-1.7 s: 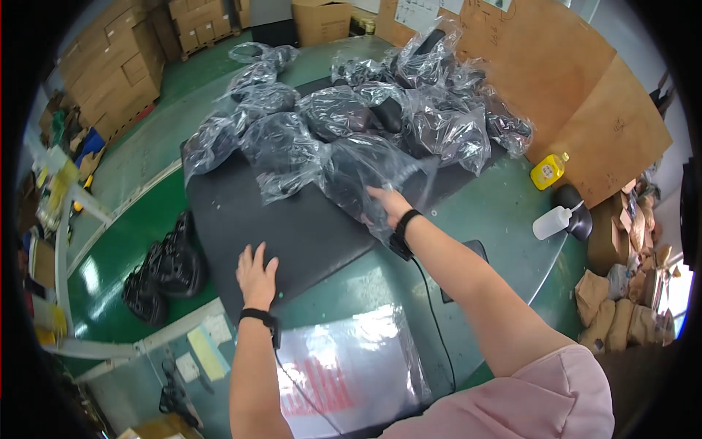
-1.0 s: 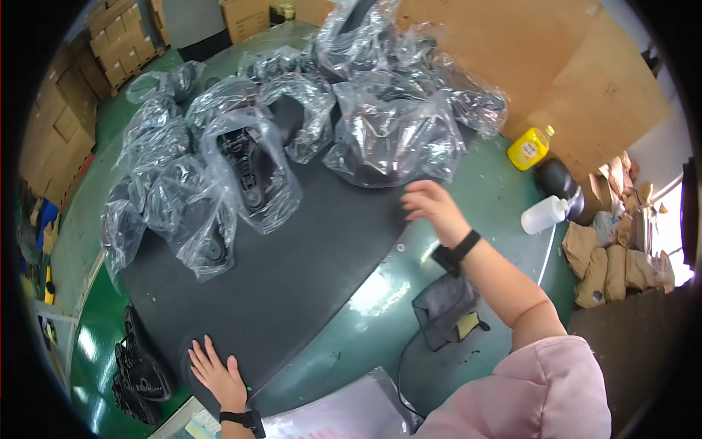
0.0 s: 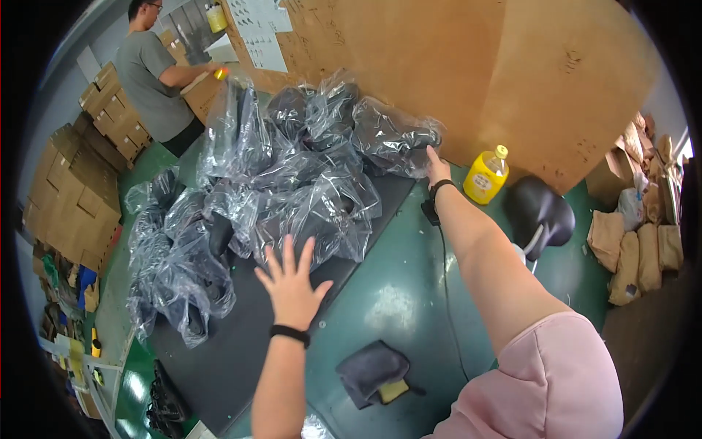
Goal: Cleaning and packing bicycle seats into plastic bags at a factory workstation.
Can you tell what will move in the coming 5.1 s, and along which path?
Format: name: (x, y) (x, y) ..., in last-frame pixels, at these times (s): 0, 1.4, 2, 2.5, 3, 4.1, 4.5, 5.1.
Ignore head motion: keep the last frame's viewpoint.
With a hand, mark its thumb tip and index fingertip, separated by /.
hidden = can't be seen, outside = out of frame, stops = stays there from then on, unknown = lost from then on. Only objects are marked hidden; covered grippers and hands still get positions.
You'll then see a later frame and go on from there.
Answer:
black bicycle seat: (168, 401) (168, 401) (168, 401) (168, 401) (168, 401) (173, 417) outside outside
bagged bicycle seat: (200, 280) (200, 280) (200, 280) (169, 290) (173, 284) hidden hidden hidden
bagged bicycle seat: (315, 214) (200, 262) (191, 239) (191, 239) (191, 239) hidden hidden hidden
bagged bicycle seat: (397, 137) (309, 124) stops
left hand: (327, 283)/(309, 240) (226, 279)/(203, 256) (211, 277)/(189, 254) (195, 289)/(173, 275) outside (186, 418)/(190, 417) outside outside
right hand: (427, 145)/(435, 150) (299, 157)/(309, 146) (311, 252)/(290, 229) (306, 251)/(284, 229) (302, 248)/(284, 226) unknown

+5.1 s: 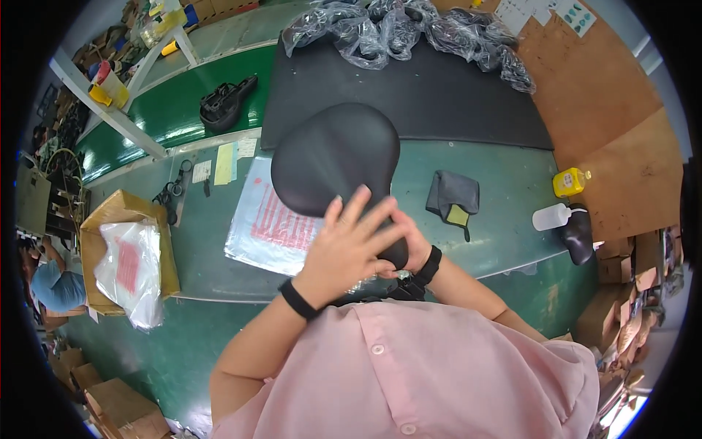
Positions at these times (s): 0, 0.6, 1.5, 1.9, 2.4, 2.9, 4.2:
black bicycle seat: (338, 167) (419, 191) (372, 193) (314, 195) (325, 188) (301, 208) (314, 193)
clear plastic bag with red print: hidden (308, 218) (310, 223) (312, 223) (304, 228) (300, 222) (330, 193)
left hand: (388, 265)/(405, 224) (372, 252)/(360, 235) (329, 232)/(331, 230) (323, 240)/(322, 235) (247, 231)/(251, 223) (259, 221)/(268, 223) (416, 262)/(425, 254)
right hand: (392, 203)/(359, 231) (433, 232)/(452, 210) (386, 238)/(383, 215) (330, 234)/(326, 219) (347, 230)/(352, 199) (341, 245)/(339, 211) (328, 228)/(341, 206)

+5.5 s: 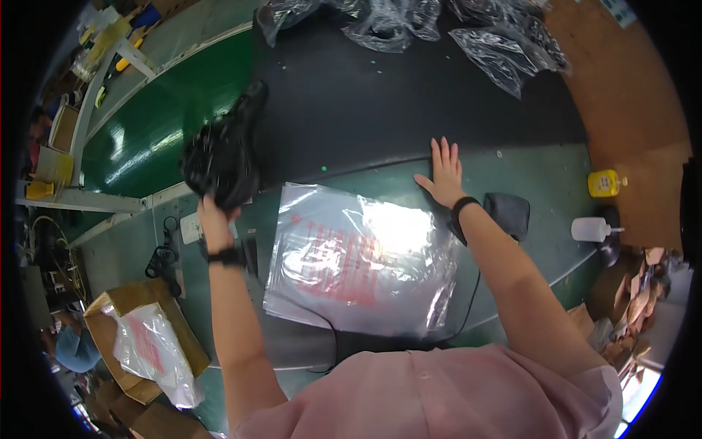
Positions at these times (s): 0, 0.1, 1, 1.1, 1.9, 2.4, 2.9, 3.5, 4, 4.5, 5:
black bicycle seat: (223, 156) (238, 210) (488, 239) (480, 240) (418, 247) (376, 233) (353, 290) (350, 282) (368, 262) (364, 243) (416, 201)
clear plastic bag with red print: (362, 261) (362, 261) (362, 261) (358, 267) (362, 277) (354, 292) (363, 277) (373, 302) (367, 294) (400, 268) (426, 217)
left hand: (210, 189)/(219, 187) (229, 236)/(229, 225) (427, 280)/(409, 268) (419, 273)/(407, 267) (389, 282)/(388, 280) (258, 305)/(267, 302) (287, 282)/(293, 270) (334, 309)/(336, 296) (344, 338)/(354, 326) (509, 346)/(516, 340) (445, 353)/(456, 329)
right hand: (416, 177)/(434, 141) (418, 178)/(429, 144) (490, 274)/(479, 269) (484, 275)/(473, 272) (447, 305)/(430, 269) (404, 283)/(392, 252) (416, 311)/(399, 285) (406, 310)/(392, 283) (419, 299)/(414, 287) (406, 289)/(420, 233) (456, 264)/(446, 227)

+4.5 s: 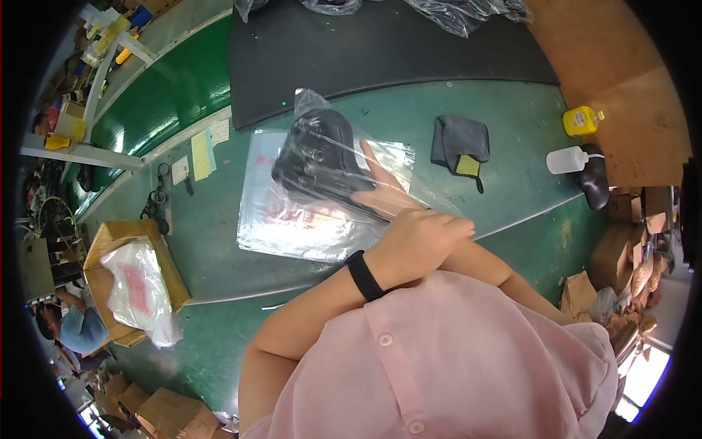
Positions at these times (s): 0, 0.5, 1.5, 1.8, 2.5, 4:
black bicycle seat: (320, 159) (365, 122) outside stops
clear plastic bag with red print: (342, 165) (376, 135) outside stops
stack of clear plastic bags: (320, 200) (320, 200) (310, 186) stops
left hand: (457, 234)/(465, 227) (395, 254)/(404, 227) (310, 227)/(298, 201) (307, 229)/(289, 208) (289, 267)/(275, 248) (284, 358)/(285, 353)
right hand: (356, 193)/(366, 143) (401, 166)/(393, 139) (391, 178)/(377, 152) (388, 168)/(375, 142) (415, 167)/(409, 146) (394, 276)/(397, 272)

